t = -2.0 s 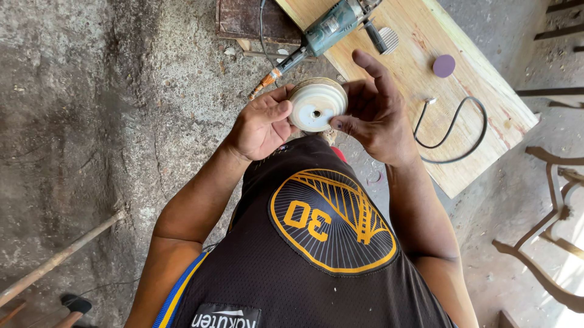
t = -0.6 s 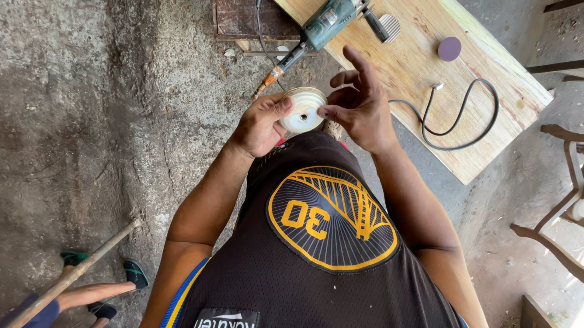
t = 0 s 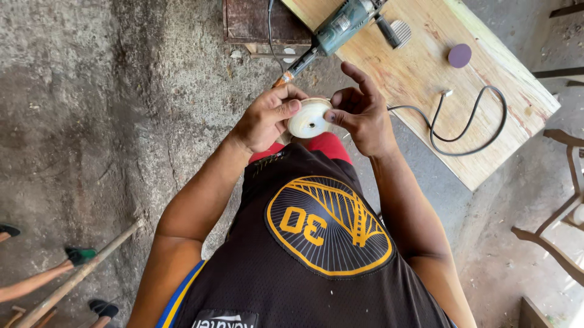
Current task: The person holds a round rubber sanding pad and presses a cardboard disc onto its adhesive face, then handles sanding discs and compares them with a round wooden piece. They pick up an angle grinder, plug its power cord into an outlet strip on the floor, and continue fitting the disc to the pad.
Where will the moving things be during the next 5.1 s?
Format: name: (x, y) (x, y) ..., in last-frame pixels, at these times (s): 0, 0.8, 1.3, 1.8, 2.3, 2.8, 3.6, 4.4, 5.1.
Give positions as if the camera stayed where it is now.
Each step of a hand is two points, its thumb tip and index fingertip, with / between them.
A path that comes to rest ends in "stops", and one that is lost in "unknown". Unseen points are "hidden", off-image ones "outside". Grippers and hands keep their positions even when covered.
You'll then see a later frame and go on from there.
white sanding pad with purple abrasive face: (309, 118) (301, 40) (158, 25) (154, 7) (251, 57) (352, 147) (405, 207) (395, 215) (371, 232)
yellow angle grinder: hidden outside outside outside (269, 22) (341, 230) (338, 221) (332, 233) (323, 236)
left hand: (296, 101)/(311, 98) (302, 39)/(308, 17) (162, 28)/(168, 17) (158, 10)/outside (247, 100)/(259, 84) (333, 153)/(371, 138) (395, 199)/(430, 203) (371, 193)/(406, 208) (354, 214)/(379, 228)
right hand: (327, 115)/(344, 68) (315, 49)/(322, 21) outside outside (260, 53)/(283, 53) (347, 208)/(371, 195) (338, 181)/(355, 184) (330, 188)/(345, 192) (312, 192)/(324, 195)

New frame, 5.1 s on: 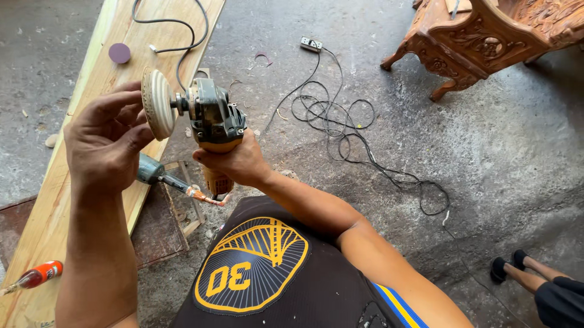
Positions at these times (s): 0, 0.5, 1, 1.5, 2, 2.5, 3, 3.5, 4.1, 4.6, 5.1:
white sanding pad with purple abrasive face: (159, 105) (167, 104) (166, 115) (164, 112) (193, 87) (213, 79) (199, 104) (185, 119) (191, 126) (178, 144) (165, 135)
yellow angle grinder: (217, 137) (223, 140) (221, 144) (218, 143) (229, 134) (239, 136) (236, 150) (228, 160) (229, 163) (230, 163) (225, 154)
left hand: (151, 127)/(144, 102) (155, 129)/(145, 89) (104, 149)/(126, 105) (112, 153)/(145, 121) (161, 146)/(146, 89) (244, 178)/(231, 152) (200, 118)/(183, 84) (189, 141)/(166, 97) (147, 160)/(112, 93) (35, 169)/(18, 85) (64, 126)/(91, 57)
right hand: (197, 158)/(203, 146) (202, 157)/(209, 143) (200, 163)/(206, 149) (198, 162)/(206, 149) (211, 146)/(213, 131) (276, 97)/(224, 102) (258, 118)/(221, 111) (251, 125)/(210, 124) (255, 115)/(206, 141) (244, 115)/(202, 132) (237, 105)/(201, 125)

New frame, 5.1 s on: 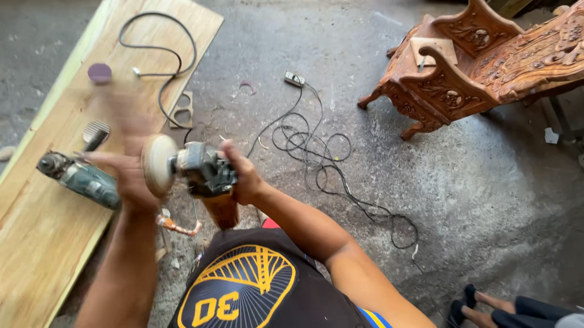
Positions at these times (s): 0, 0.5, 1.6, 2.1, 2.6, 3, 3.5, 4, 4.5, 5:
white sanding pad with purple abrasive face: (159, 165) (175, 141) outside outside (0, 239) stops
yellow angle grinder: (214, 185) (229, 174) (35, 266) (37, 249) (53, 248) stops
left hand: (64, 155)/(99, 92) (154, 183)/(139, 130) (52, 267)/(42, 276) (49, 249)/(36, 265) outside outside outside outside outside outside
right hand: (231, 140)/(193, 156) (237, 126)/(204, 147) (150, 230)/(164, 228) (146, 228)/(152, 225) (66, 291)/(74, 280) outside outside outside outside outside

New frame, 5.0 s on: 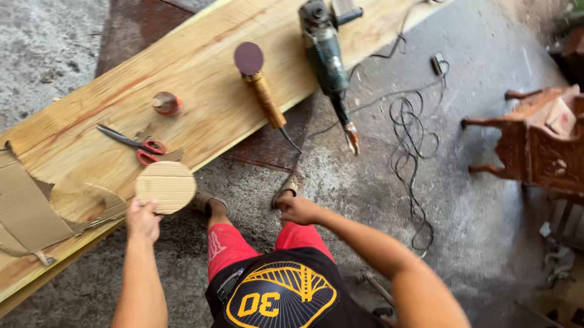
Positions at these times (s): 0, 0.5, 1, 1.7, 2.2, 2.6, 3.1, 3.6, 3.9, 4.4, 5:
plain cardboard disc: (166, 187) (149, 168) (196, 136) (196, 136) (196, 136) hidden hidden hidden hidden hidden hidden
left hand: (161, 187)/(153, 172) (144, 173)/(140, 168) (181, 157)/(163, 152) (374, 179)/(362, 169) (454, 65)/(438, 62) outside outside outside outside outside outside
right hand: (272, 218)/(267, 198) (338, 236)/(342, 227) (335, 242)/(336, 230) (463, 227)/(461, 222) (496, 168)/(486, 167) (559, 61)/(544, 67) outside outside outside outside outside

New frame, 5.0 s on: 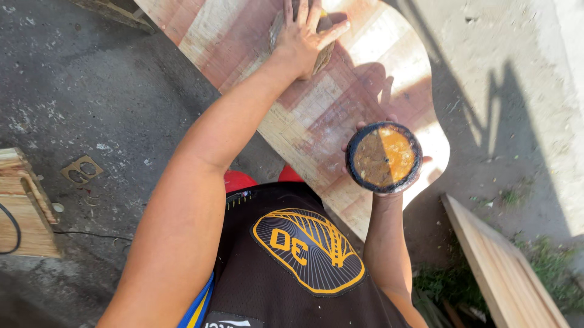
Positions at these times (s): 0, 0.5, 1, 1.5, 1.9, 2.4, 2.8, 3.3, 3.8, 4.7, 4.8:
black round rubber pad with glue-coated face: (384, 158) (322, 156) (100, 255) outside outside outside outside outside outside outside outside
printed cardboard disc with glue-coated back: (302, 44) (182, 114) outside outside outside outside outside outside outside outside outside
left hand: (313, 78)/(362, 11) (213, 145)/(173, 86) outside outside outside outside outside outside outside outside outside
right hand: (444, 146)/(387, 100) (370, 150)/(313, 114) (88, 259)/(71, 219) outside outside outside outside outside outside outside outside

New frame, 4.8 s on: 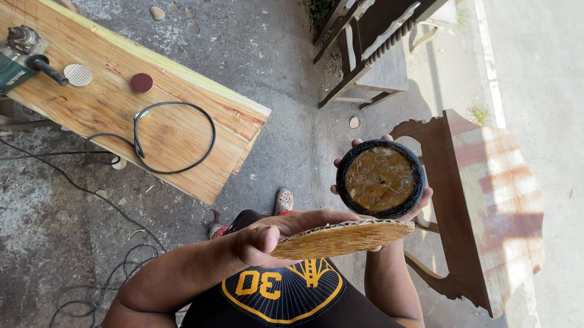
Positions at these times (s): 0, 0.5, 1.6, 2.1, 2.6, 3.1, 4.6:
black round rubber pad with glue-coated face: (381, 179) (360, 178) (375, 128) (308, 134) (151, 234) (45, 278) outside
printed cardboard disc with glue-coated back: (343, 239) (326, 231) (329, 178) (221, 188) outside outside outside
left hand: (264, 233)/(354, 221) (249, 228)/(332, 213) (262, 185)/(315, 160) (168, 224)/(207, 178) outside outside outside
right hand: (435, 189)/(385, 143) (414, 184)/(364, 136) (425, 126)/(381, 88) (351, 112)/(286, 102) (152, 222)/(122, 200) (6, 264)/(13, 248) outside

